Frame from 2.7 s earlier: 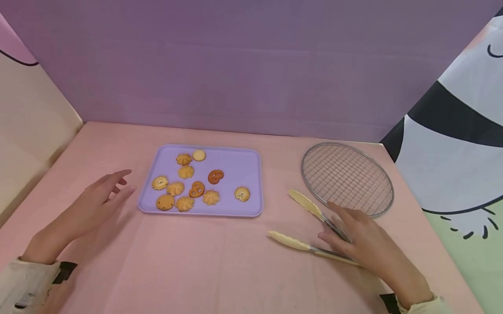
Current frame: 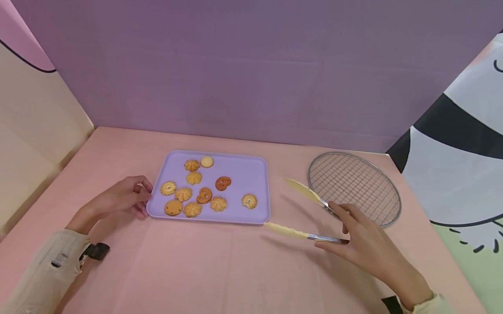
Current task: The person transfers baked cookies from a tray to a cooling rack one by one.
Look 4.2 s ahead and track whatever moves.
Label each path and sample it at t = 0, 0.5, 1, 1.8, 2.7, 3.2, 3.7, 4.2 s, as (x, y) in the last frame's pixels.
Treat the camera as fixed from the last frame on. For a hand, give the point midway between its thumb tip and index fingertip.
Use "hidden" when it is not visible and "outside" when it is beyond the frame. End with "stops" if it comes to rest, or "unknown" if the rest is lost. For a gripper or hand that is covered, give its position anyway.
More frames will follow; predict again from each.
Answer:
metal tongs with yellow tips: (324, 225) (317, 217) (305, 208) (290, 203) (288, 209) (288, 208) (291, 212) (302, 209)
pale ring-shaped cookie: (249, 201) (249, 201) (249, 201) (249, 201) (249, 201) (249, 198) (251, 202) (260, 196)
right hand: (330, 221) (322, 212) (311, 203) (298, 201) (296, 208) (296, 208) (300, 212) (308, 209)

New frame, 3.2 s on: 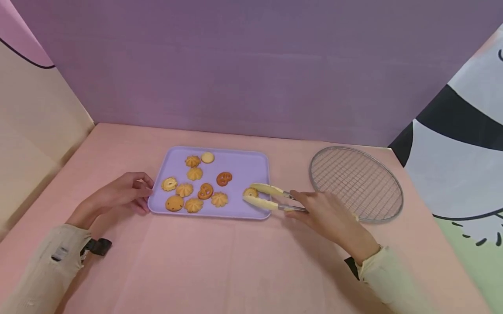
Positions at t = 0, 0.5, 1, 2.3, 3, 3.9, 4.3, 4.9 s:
metal tongs with yellow tips: (289, 203) (293, 208) (303, 205) (336, 184) (350, 180) (356, 181) stops
pale ring-shaped cookie: (251, 194) (252, 198) (261, 192) (298, 165) (315, 161) (325, 163) stops
right hand: (298, 204) (302, 208) (310, 205) (344, 185) (356, 182) (363, 183) stops

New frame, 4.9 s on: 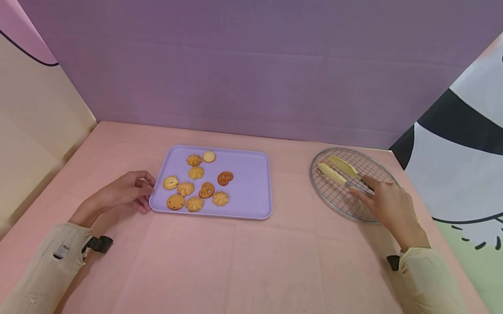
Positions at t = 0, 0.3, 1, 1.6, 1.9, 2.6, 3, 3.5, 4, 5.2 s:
metal tongs with yellow tips: (356, 181) (354, 180) (334, 187) (314, 189) (303, 186) (281, 181) (269, 180) (263, 185) (261, 186) (259, 186)
right hand: (362, 184) (361, 183) (342, 187) (321, 188) (311, 189) (288, 181) (277, 179) (274, 187) (271, 188) (268, 189)

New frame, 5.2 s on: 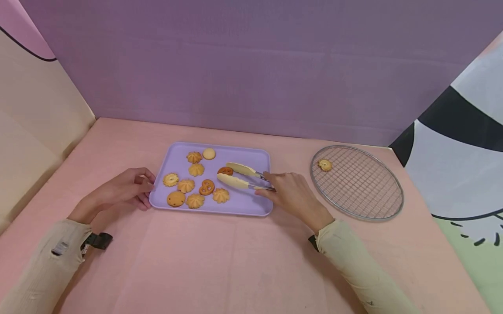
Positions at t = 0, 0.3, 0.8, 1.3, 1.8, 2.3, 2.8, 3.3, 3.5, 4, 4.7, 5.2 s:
metal tongs with yellow tips: (259, 183) (261, 180) (269, 186) (288, 183) (310, 175) (331, 171) (341, 168) (359, 167) (362, 169) (365, 172) stops
brown pretzel-shaped cookie: (226, 172) (226, 168) (232, 172) (249, 165) (272, 155) (294, 148) (308, 149) (329, 145) (334, 146) (339, 152) (338, 157) (336, 158)
right hand: (269, 186) (271, 183) (279, 187) (297, 185) (319, 178) (337, 174) (348, 172) (364, 170) (366, 171) (370, 174) stops

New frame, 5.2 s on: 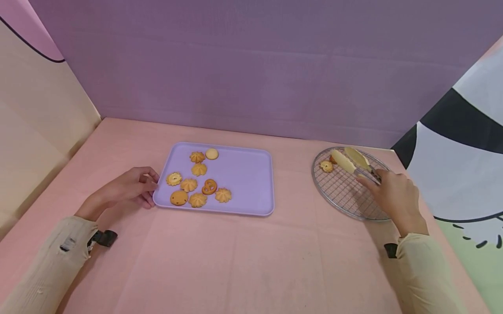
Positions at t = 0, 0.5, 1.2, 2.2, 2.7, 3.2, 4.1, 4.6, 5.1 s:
metal tongs with yellow tips: (367, 174) (357, 171) (335, 178) (298, 187) (275, 191) (265, 196) (258, 202) (259, 200) (271, 198)
golden flower-shaped cookie: (223, 195) (223, 195) (223, 195) (223, 195) (223, 195) (223, 195) (223, 193) (223, 190) (234, 186)
right hand: (371, 177) (362, 173) (341, 179) (307, 190) (285, 192) (275, 196) (268, 203) (268, 199) (280, 199)

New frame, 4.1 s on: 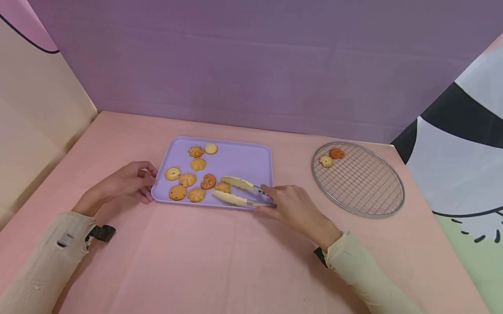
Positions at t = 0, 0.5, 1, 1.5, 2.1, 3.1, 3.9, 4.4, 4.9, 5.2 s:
metal tongs with yellow tips: (258, 198) (258, 196) (270, 194) (290, 192) (318, 181) (359, 167) (381, 171) (381, 175) stops
golden flower-shaped cookie: (222, 188) (222, 185) (234, 181) (253, 176) (281, 161) (327, 143) (353, 149) (356, 155) (356, 156) (352, 159)
right hand: (268, 198) (268, 195) (280, 195) (299, 192) (326, 182) (364, 170) (383, 175) (384, 180) stops

